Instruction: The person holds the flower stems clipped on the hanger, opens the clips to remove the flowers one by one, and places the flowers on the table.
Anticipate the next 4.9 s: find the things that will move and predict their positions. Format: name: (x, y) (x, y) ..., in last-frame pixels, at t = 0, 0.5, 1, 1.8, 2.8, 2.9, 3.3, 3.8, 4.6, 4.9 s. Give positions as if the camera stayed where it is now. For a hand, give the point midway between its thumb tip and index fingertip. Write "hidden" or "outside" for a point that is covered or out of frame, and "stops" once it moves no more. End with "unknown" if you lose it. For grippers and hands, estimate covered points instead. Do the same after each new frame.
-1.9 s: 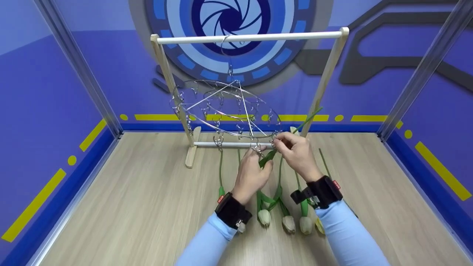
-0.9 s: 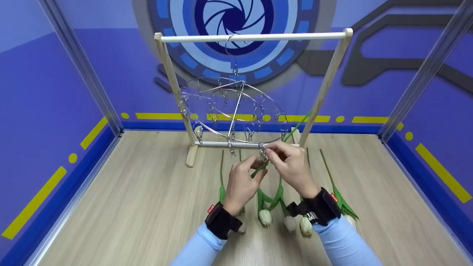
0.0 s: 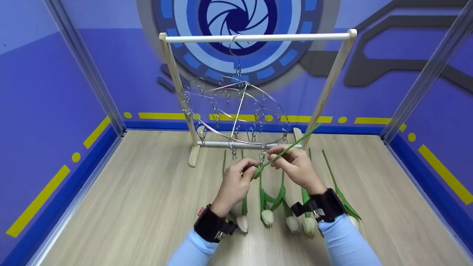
yellow tulip with green stem: (265, 165) (263, 165) (262, 166) (253, 156) stops

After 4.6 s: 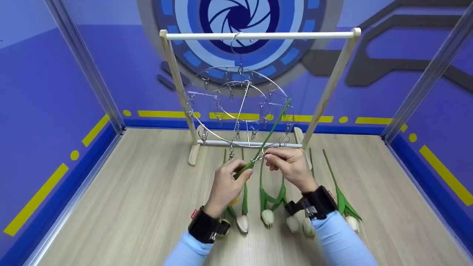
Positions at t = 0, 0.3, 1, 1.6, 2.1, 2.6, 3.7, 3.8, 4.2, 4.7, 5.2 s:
yellow tulip with green stem: (256, 156) (256, 156) (254, 158) (252, 160) (249, 163) (244, 170) (230, 177) (229, 177) (225, 177) (221, 179) (213, 176)
left hand: (255, 171) (254, 172) (252, 173) (249, 173) (247, 175) (241, 178) (225, 184) (224, 184) (220, 184) (216, 185) (213, 183)
right hand: (268, 158) (268, 158) (269, 157) (269, 156) (269, 155) (273, 153) (289, 157) (291, 160) (295, 167) (291, 169) (285, 172)

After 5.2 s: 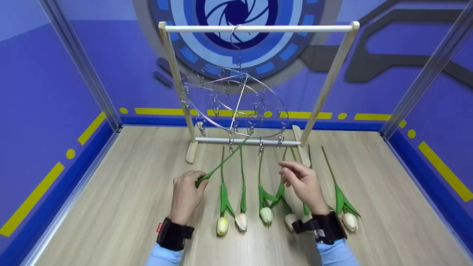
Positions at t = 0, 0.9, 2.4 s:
yellow tulip with green stem: (211, 174) (203, 173) (200, 187)
left hand: (211, 181) (206, 180) (203, 188)
right hand: (284, 170) (277, 173) (268, 179)

